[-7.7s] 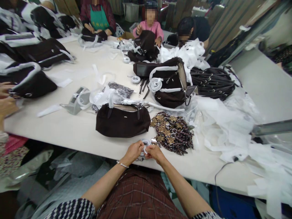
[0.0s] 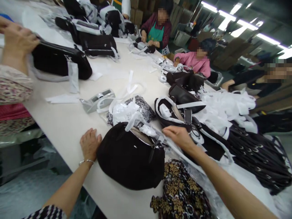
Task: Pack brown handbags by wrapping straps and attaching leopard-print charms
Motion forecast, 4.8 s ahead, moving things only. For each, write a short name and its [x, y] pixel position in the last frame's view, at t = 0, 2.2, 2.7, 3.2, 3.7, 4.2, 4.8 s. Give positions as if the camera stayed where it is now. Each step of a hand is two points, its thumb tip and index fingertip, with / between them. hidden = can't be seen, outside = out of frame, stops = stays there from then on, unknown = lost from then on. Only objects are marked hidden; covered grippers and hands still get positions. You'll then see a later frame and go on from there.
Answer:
dark brown handbag: [131, 156] [131, 156] [131, 156] [131, 156] [127, 166] outside outside
coiled white-wrapped strap: [147, 130] [147, 130] [147, 130] [147, 130] [147, 130] [143, 164] [143, 174]

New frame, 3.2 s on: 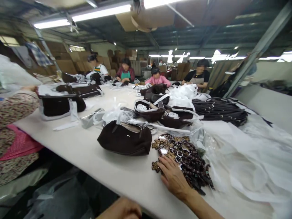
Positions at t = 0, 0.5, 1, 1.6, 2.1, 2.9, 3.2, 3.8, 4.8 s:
dark brown handbag: [125, 139] [124, 145] [126, 176] [125, 175] [125, 175] [125, 175] [125, 175] [125, 175] [126, 180]
coiled white-wrapped strap: [134, 122] [134, 122] [135, 140] stops
leopard-print charm with braided cord: hidden hidden [188, 147] [180, 183] [168, 202] [173, 187] [175, 189] [170, 194] [161, 174]
left hand: [138, 198]/[141, 192] [140, 159]/[139, 159] [159, 208]/[153, 201] [178, 178]/[178, 180] [171, 187]/[170, 191] [174, 178]/[173, 183] [171, 180]/[171, 181] [162, 174]/[162, 181] [149, 154]/[146, 156]
right hand: [162, 174]/[158, 165] [164, 167]/[162, 168] [188, 143]/[184, 143] [183, 154]/[183, 153] [185, 173]/[185, 167] [177, 177]/[175, 177] [172, 177]/[174, 180] [168, 177]/[168, 180] [152, 153]/[154, 158]

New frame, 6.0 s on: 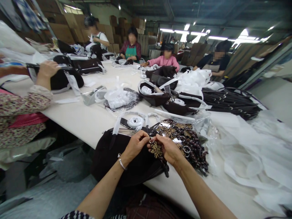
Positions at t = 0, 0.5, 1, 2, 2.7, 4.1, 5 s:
dark brown handbag: [126, 156] [125, 157] [125, 157] [125, 157] [127, 154] [127, 158] [131, 147]
leopard-print charm with braided cord: [157, 150] [148, 154] [152, 155] [155, 155] [155, 149] [150, 150] [147, 150]
left hand: [149, 137]/[149, 140] [147, 138]/[147, 139] [146, 138]/[148, 137] [147, 140]/[145, 138] [150, 134]/[148, 136] [152, 143]/[151, 148] [148, 147]/[149, 145]
right hand: [155, 135]/[152, 141] [152, 143]/[150, 145] [149, 144]/[150, 145] [151, 140]/[150, 143] [153, 137]/[153, 139] [154, 146]/[155, 142] [219, 158]/[216, 160]

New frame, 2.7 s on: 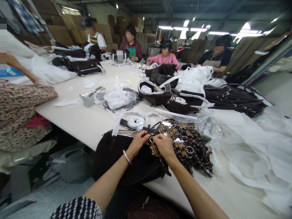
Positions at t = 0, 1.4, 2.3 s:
dark brown handbag: [127, 157] [127, 161] [132, 150]
leopard-print charm with braided cord: [156, 150] [151, 152] [148, 152]
left hand: [151, 135]/[149, 137] [152, 145]/[152, 150] [149, 149]/[150, 147]
right hand: [154, 138]/[154, 140] [155, 147]/[156, 143] [224, 159]/[221, 161]

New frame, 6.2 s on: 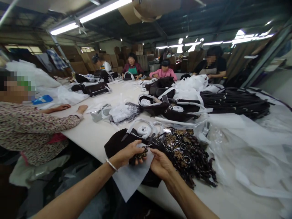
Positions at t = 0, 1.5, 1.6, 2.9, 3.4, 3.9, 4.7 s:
leopard-print charm with braided cord: [141, 155] [143, 160] [144, 157] [142, 181] [134, 178] [125, 174] [128, 177]
white wrapping sheet: [132, 173] [135, 177] [135, 176] [143, 179] [136, 176] [127, 170] [130, 180]
left hand: [145, 149]/[142, 141] [148, 154]/[141, 141] [146, 158]/[140, 142] [139, 173]/[147, 160] [148, 155]/[145, 156] [144, 156]/[143, 158] [141, 163]/[142, 159]

